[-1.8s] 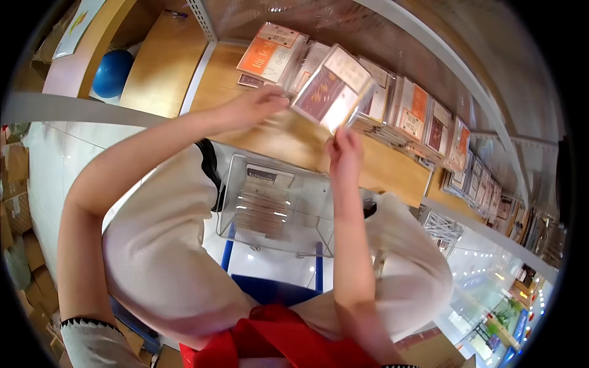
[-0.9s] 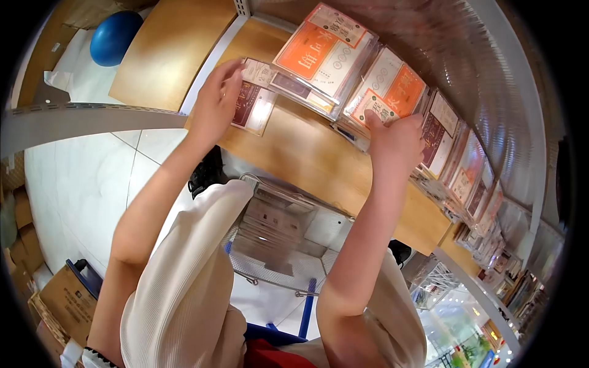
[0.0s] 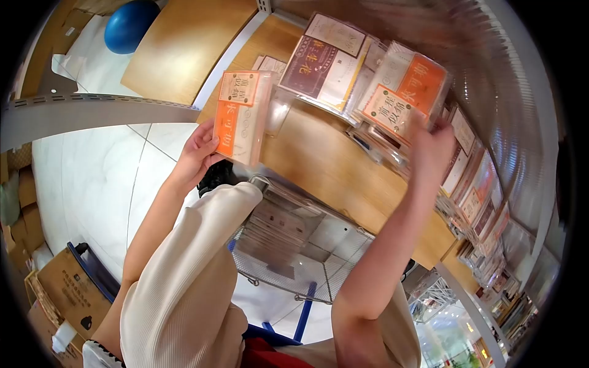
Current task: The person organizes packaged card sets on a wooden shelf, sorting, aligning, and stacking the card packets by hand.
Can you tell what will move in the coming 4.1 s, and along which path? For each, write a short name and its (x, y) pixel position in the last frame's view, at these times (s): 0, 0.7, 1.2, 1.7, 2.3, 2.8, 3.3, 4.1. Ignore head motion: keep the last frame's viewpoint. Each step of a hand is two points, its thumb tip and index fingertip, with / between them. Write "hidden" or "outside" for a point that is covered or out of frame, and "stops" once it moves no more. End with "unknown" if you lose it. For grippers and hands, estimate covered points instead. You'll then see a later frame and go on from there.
orange and white card packet: (241, 117) (232, 119) (283, 180) (391, 204) (375, 212) stops
orange and white card packet: (405, 92) (323, 172) (348, 180) (336, 183) (328, 174) stops
maroon and white card packet: (324, 63) (324, 63) (324, 63) (324, 63) (324, 63) (333, 65) (217, 101) hidden
small bunch of maroon card packets: hidden (405, 110) (405, 110) (405, 110) (404, 105) (431, 103) (251, 102) (272, 74)
left hand: (217, 135)/(223, 120) (205, 133)/(216, 123) (243, 151)/(258, 143) (297, 185)/(332, 163) (299, 145)/(307, 126) (300, 87)/(297, 86) (210, 116)/(216, 113) (241, 94)/(254, 97)
right hand: (412, 112)/(431, 121) (350, 168)/(353, 154) (310, 197)/(315, 173) (404, 219)/(406, 216) (372, 133)/(413, 111) (414, 139)/(433, 124) (212, 150)/(210, 115) (262, 131)/(278, 103)

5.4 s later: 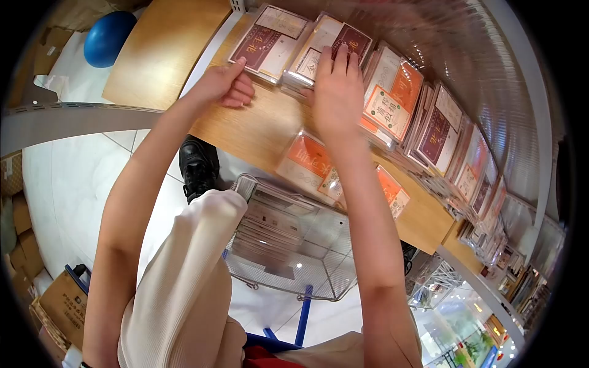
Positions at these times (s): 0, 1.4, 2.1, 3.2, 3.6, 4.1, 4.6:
maroon and white card packet: (329, 52) (238, 112) (238, 117) hidden hidden hidden hidden
maroon and white card packet: hidden (323, 47) (266, 37) (265, 36) (265, 36) hidden hidden
maroon and white card packet: hidden hidden (320, 58) (233, 110) (244, 123) stops
maroon and white card packet: hidden hidden hidden (321, 60) (317, 45) (250, 48) (268, 35)
left hand: (248, 57)/(251, 86) (217, 103)/(214, 86) (243, 48)/(254, 69) (223, 108)/(215, 86) (224, 97)/(223, 83) (223, 58)/(234, 47) (262, 140)/(259, 99)
right hand: (306, 83)/(329, 50) (319, 76)/(330, 52) (316, 83)/(328, 46) (311, 85)/(311, 57) (324, 64)/(323, 39) (296, 94)/(289, 68) (310, 85)/(310, 58)

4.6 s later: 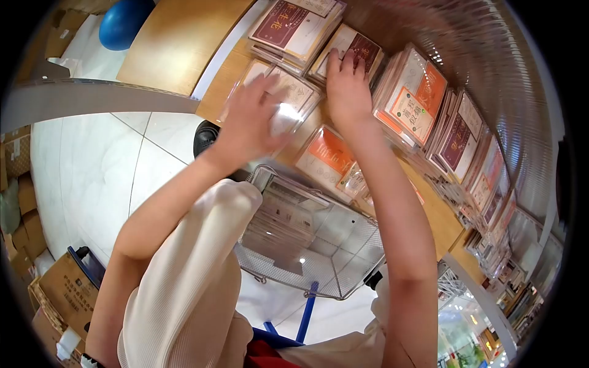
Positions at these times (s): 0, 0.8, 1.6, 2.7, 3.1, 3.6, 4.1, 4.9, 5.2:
maroon and white card packet: (348, 55) (299, 19) (297, 29) stops
maroon and white card packet: hidden (353, 68) (353, 68) (353, 68) (353, 68) (353, 68) (353, 57) (252, 112) (266, 106)
orange and white card packet: (417, 97) (417, 97) (415, 113) (338, 161) hidden hidden hidden hidden hidden
orange and white card packet: hidden hidden (402, 101) (397, 102) (328, 159) (337, 164) stops
left hand: (284, 131)/(285, 89) (265, 135)/(263, 93) (320, 142)/(326, 108) (309, 141)/(320, 113) (299, 122)/(307, 122) (296, 168)/(300, 144) (263, 118)/(252, 77) (220, 109)/(231, 96) (242, 98)/(238, 80)
right hand: (335, 80)/(338, 52) (280, 56)/(291, 25) (395, 157)/(415, 130) (406, 106)/(429, 85) (367, 196)/(349, 180) (364, 115)/(361, 96) (333, 77)/(335, 51) (230, 171)/(223, 154) (349, 107)/(385, 85)

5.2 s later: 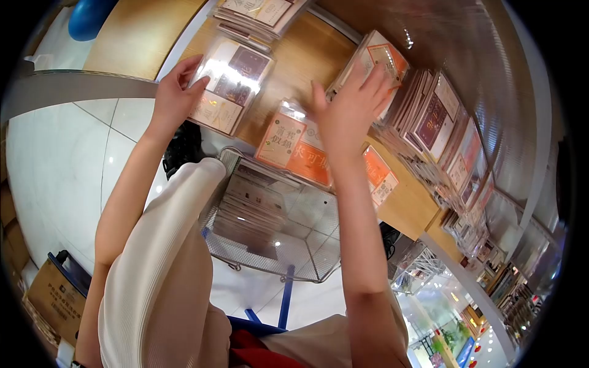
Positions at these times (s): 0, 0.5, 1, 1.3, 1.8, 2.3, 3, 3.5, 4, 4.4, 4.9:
maroon and white card packet: (260, 8) (260, 8) (260, 8) (260, 8) outside outside stops
maroon and white card packet: (230, 85) (230, 81) (230, 81) (230, 81) (214, 75) (202, 73) stops
orange card packets with tilted label: (373, 66) (409, 68) (307, 150) (301, 147) (301, 147) (301, 147) (322, 167) (319, 95) (293, 67) (308, 34) (311, 30)
left hand: (206, 79)/(202, 60) (262, 128)/(270, 105) (274, 110)/(281, 118) (266, 105)/(264, 60) (241, 101)/(237, 47) (241, 105)/(233, 55) (305, 169)/(302, 135) (300, 123)/(275, 7) (279, 100)/(248, 26) (291, 91)/(309, 49) (302, 84)/(323, 60)
right hand: (319, 84)/(358, 62) (381, 91)/(405, 84) (330, 201)/(329, 177) (328, 143)/(357, 106) outside (287, 68)/(306, 48) (296, 147)/(308, 133) (314, 138)/(363, 84) (282, 97)/(325, 72) (332, 12)/(327, 27) (347, 182)/(368, 151)

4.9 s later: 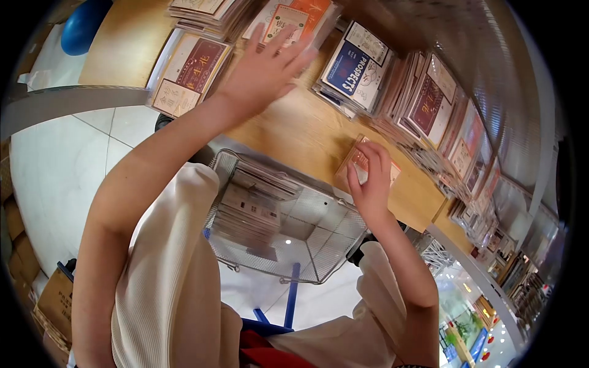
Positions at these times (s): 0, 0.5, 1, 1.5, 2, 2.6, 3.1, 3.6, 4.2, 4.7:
orange and white card packet: (368, 167) (364, 161) (285, 13) stops
stack of blue Prospects card packets: (356, 67) (356, 67) (356, 67) (358, 67) (353, 73) (331, 115) (327, 113) (337, 84) (357, 62) (357, 62)
bunch of maroon card packets: (431, 99) (431, 99) (431, 99) (431, 99) (431, 99) (431, 99) (431, 99) (431, 99) (437, 94) (339, 85)
left hand: (288, 78)/(306, 51) (276, 74)/(303, 62) (260, 88)/(267, 54) (346, 85)/(329, 60) (347, 84)/(321, 91) (299, 148)/(302, 105) (297, 139)/(297, 85) (314, 90)/(312, 100) (341, 114)/(304, 94) (289, 120)/(310, 98)
right hand: (343, 175)/(362, 141) (341, 191)/(386, 141) (296, 10)/(340, 20) (359, 106)/(355, 105) (354, 122)/(356, 124) (324, 142)/(352, 112) (309, 137)/(336, 111) (351, 115)/(345, 113) (405, 120)/(445, 104) (317, 133)/(346, 101)

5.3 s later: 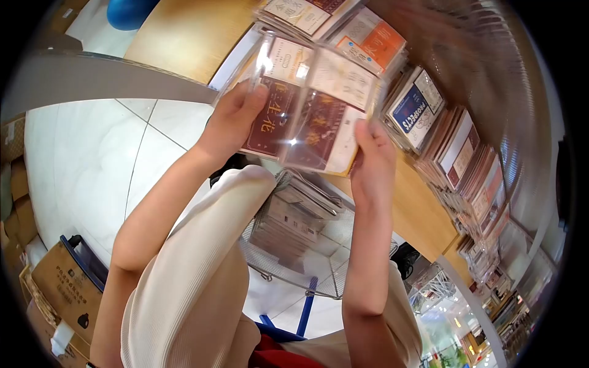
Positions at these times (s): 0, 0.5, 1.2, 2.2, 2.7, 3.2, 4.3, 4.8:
bunch of maroon card packets: (311, 109) (305, 92) (277, 75) (282, 80) hidden hidden hidden hidden
white card packet with maroon stripe: (460, 147) (460, 147) (460, 147) (476, 150) (311, 95) (270, 66) hidden hidden
maroon and white card packets: hidden hidden hidden (449, 146) (449, 146) (449, 146) (300, 75) (278, 73)
left hand: (263, 85)/(275, 88) (251, 48)/(249, 22) (270, 102)/(260, 57) (271, 116)/(276, 56) (241, 68)/(225, 49) (290, 107)/(266, 46) (287, 82)/(273, 30) (257, 75)/(258, 40)
right hand: (359, 120)/(353, 109) (337, 115)/(326, 98) (268, 119)/(289, 98) (461, 170)/(481, 161) (268, 124)/(277, 76) (285, 161)/(292, 130) (277, 130)/(333, 71) (248, 156)/(260, 115)

